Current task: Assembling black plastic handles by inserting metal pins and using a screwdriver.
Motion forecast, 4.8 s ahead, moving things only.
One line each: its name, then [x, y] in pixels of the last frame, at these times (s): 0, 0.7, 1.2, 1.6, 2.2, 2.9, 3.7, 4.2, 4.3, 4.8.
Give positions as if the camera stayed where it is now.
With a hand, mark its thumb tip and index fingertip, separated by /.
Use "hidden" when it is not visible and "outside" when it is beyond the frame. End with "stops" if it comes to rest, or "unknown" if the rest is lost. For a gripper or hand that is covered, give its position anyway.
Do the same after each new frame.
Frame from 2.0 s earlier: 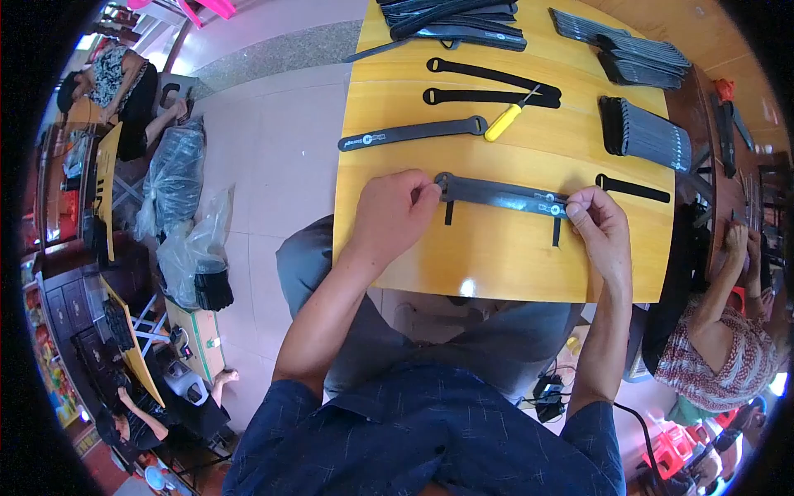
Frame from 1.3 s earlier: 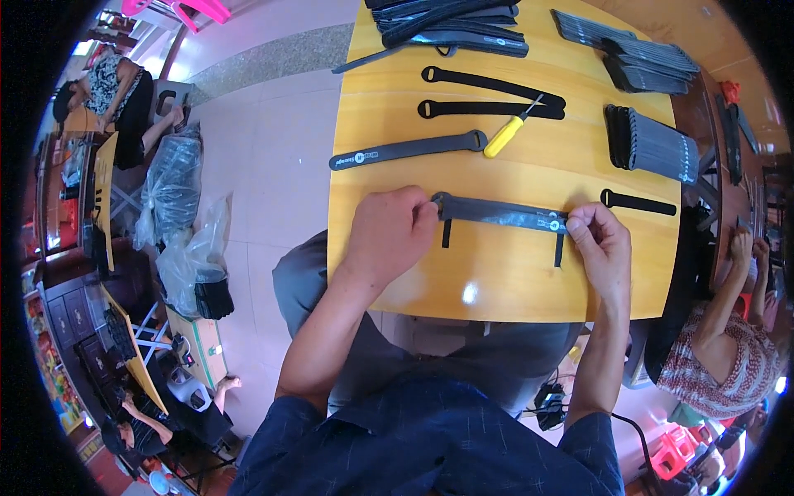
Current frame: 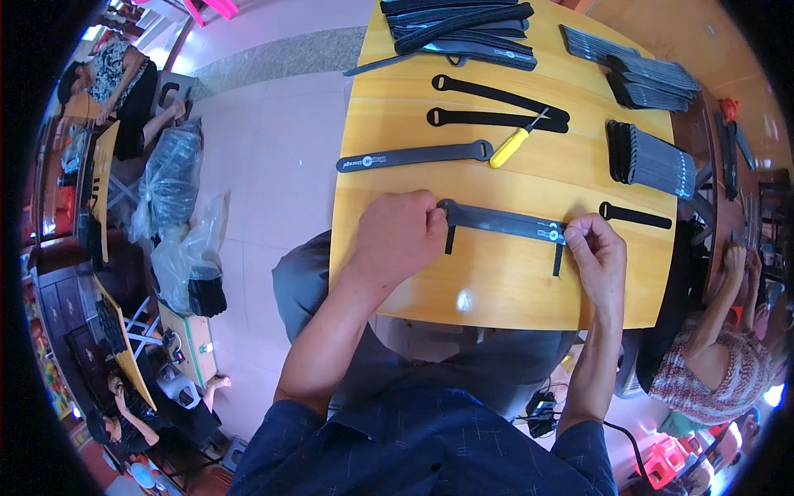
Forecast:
left hand: [438, 213]/[427, 221] [437, 211]/[425, 218] [439, 206]/[428, 213] [448, 207]/[437, 214] [441, 203]/[433, 206] [441, 198]/[428, 200] [442, 197]/[431, 198] [433, 208]/[424, 204] [432, 221]/[425, 203] [467, 251]/[460, 195]
right hand: [567, 230]/[569, 235] [568, 228]/[570, 233] [570, 225]/[571, 230] [573, 221]/[575, 225] [565, 218]/[569, 225] [565, 215]/[567, 219] [564, 210]/[568, 213] [560, 220]/[574, 211] [537, 231]/[553, 209] [489, 264]/[518, 207]

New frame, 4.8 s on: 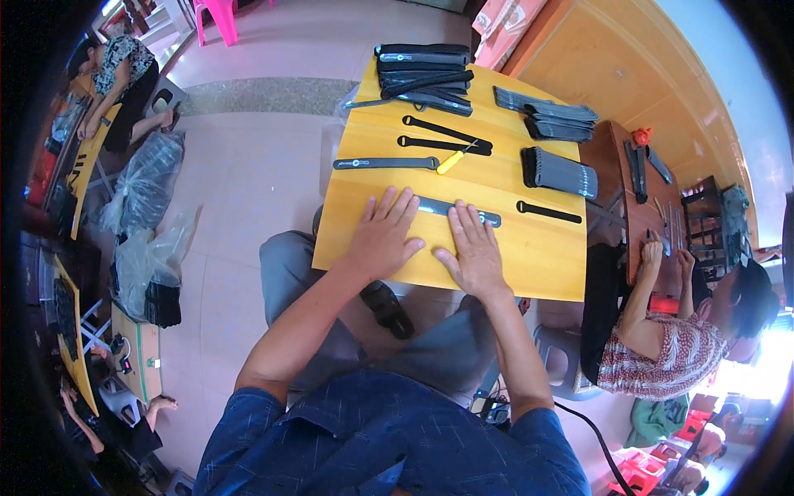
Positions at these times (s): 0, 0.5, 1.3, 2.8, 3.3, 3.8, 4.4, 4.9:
gray hook-and-loop strap with logo: [550, 212] [550, 212] [550, 212] [461, 286] [442, 254] [444, 224] stops
right hand: [435, 252]/[455, 209] [465, 250]/[489, 213] [439, 242]/[461, 206] [488, 292]/[490, 286] [478, 269]/[479, 260] [490, 232]/[490, 234] stops

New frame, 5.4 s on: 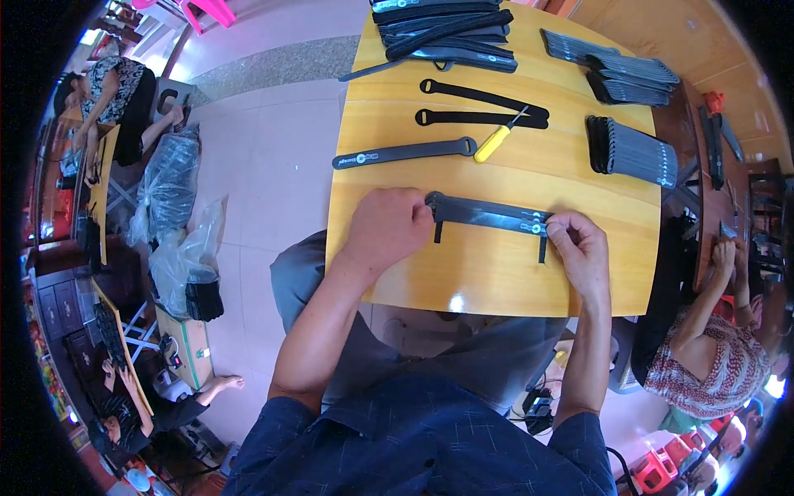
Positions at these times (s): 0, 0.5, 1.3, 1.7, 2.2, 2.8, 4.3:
left hand: [425, 210]/[414, 216] [422, 208]/[413, 215] [426, 211]/[413, 218] [425, 210]/[414, 219] [425, 212]/[416, 219] [421, 213]/[413, 219] [401, 233]/[404, 221]
right hand: [550, 225]/[549, 226] [546, 223]/[545, 229] [549, 226]/[551, 230] [549, 225]/[551, 230] [550, 225]/[552, 230] [547, 225]/[551, 231] [515, 233]/[534, 202]

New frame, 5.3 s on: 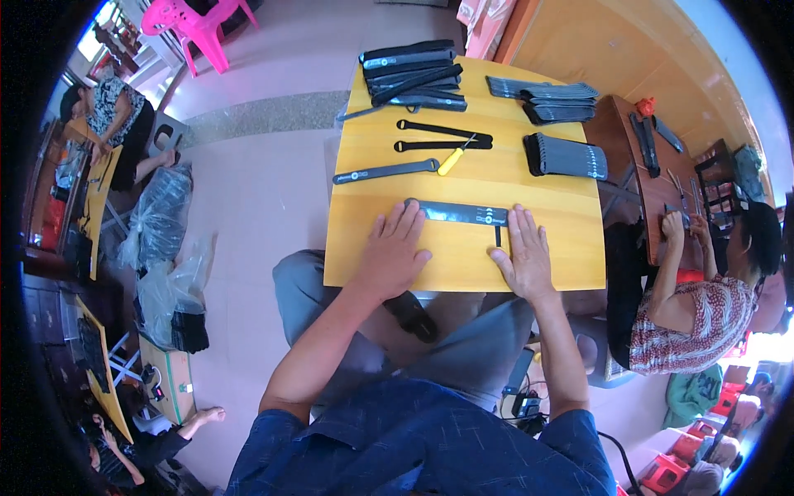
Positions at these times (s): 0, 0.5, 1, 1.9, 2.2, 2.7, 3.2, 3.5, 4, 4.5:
gray hook-and-loop strap with logo: [443, 146] [443, 146] [443, 146] [457, 141] [475, 219] [432, 285] [434, 269] [444, 250] [457, 235] [456, 230]
yellow-handled screwdriver: [453, 159] [457, 154] [491, 186] [477, 139] stops
left hand: [424, 253]/[419, 214] [452, 171]/[442, 158] [472, 178]/[463, 172] [441, 143]/[439, 139] [455, 216]/[460, 207] [411, 282]/[409, 269] [398, 261]/[399, 254] [396, 243]/[392, 236] [401, 236]/[403, 231] [404, 229]/[403, 220]
right hand: [490, 253]/[511, 212] [505, 241]/[526, 217] unknown

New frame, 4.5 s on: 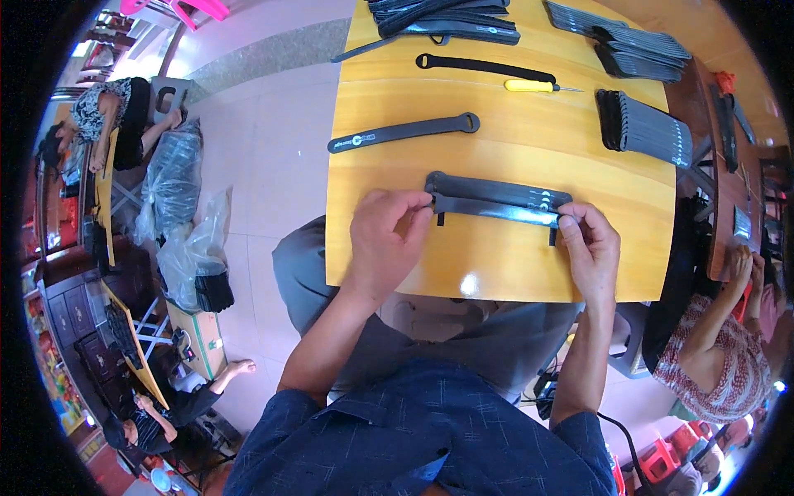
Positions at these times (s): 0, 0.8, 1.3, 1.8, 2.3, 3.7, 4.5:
left hand: [425, 210]/[423, 199] [426, 211]/[427, 202] [426, 211]/[429, 203] [427, 209]/[429, 202] [426, 210]/[429, 202] [428, 202]/[423, 195] [497, 219]/[485, 184]
right hand: [562, 218]/[561, 212] [565, 215]/[562, 214] [564, 215]/[561, 215] [564, 215]/[561, 216] [563, 215]/[560, 216] [563, 196]/[559, 198] [519, 190]/[517, 188]

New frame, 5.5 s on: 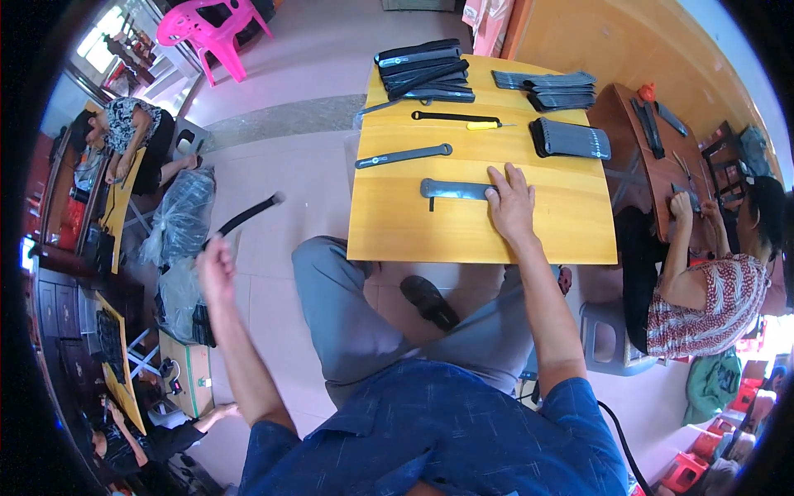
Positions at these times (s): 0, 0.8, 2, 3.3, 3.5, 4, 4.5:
gray hook-and-loop strap with logo: [244, 216] [329, 246] [486, 240] [474, 206] stops
left hand: [217, 236]/[223, 247] [330, 252]/[333, 260] [424, 243]/[422, 249] [418, 208]/[414, 213] stops
right hand: [487, 192]/[491, 169] [493, 228]/[513, 195] [495, 234]/[492, 228] [511, 208]/[517, 204] stops

